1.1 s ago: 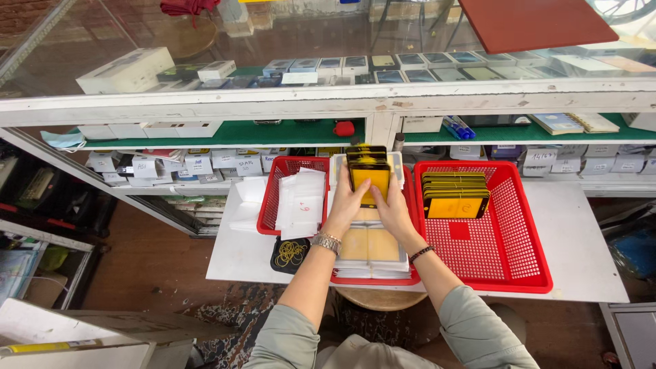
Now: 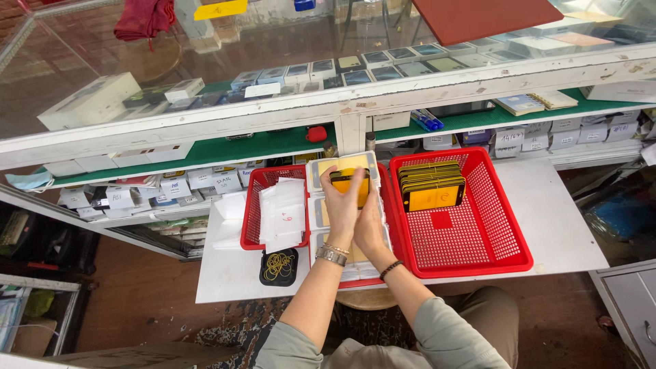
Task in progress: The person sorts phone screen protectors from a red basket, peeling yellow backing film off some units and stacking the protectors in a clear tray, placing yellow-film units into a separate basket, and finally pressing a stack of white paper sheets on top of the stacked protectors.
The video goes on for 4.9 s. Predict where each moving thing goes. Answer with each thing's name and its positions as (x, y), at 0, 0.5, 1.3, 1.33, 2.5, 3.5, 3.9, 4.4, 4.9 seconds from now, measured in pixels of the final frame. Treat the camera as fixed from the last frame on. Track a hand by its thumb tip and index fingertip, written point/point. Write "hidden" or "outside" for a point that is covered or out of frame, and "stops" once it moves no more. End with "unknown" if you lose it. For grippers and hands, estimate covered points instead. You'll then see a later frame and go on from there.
stack of black screen protectors with yellow film: (350, 184) (333, 181) (360, 183) (357, 184) (334, 191) (333, 195) (382, 190) (442, 201) (436, 204)
thin rubber band: hidden hidden hidden hidden (362, 178) (336, 193) hidden hidden hidden
left hand: (360, 172)/(338, 168) (335, 161)/(312, 162) (363, 175)/(377, 172) (359, 175)/(374, 174) (327, 182)/(358, 177) (339, 195)/(349, 197) (388, 206)/(382, 176) (387, 180)/(371, 158) (309, 190)/(307, 183)
right hand: (365, 194)/(371, 180) (353, 197)/(360, 186) (410, 196)/(398, 205) (411, 207)/(405, 212) (371, 176)/(373, 171) (348, 199)/(338, 199) (390, 192)/(385, 188) (451, 181)/(442, 188) (446, 181)/(439, 184)

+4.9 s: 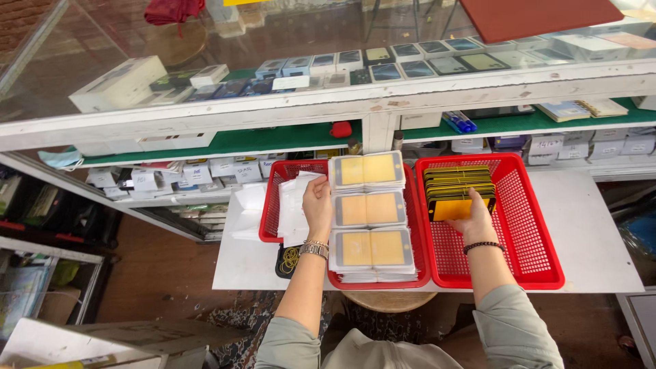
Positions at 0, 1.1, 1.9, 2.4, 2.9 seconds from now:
stack of white paper sheets: (295, 207) (313, 202) (312, 204) (310, 175) (352, 206)
left hand: (328, 184)/(326, 177) (327, 199)/(290, 199) (327, 201)/(313, 209) (318, 174)/(322, 168) (309, 186)/(326, 173)
right hand: (471, 185)/(463, 187) (358, 180)/(352, 179) (365, 184)/(358, 184) (336, 184)/(349, 160) (377, 219)/(368, 174)

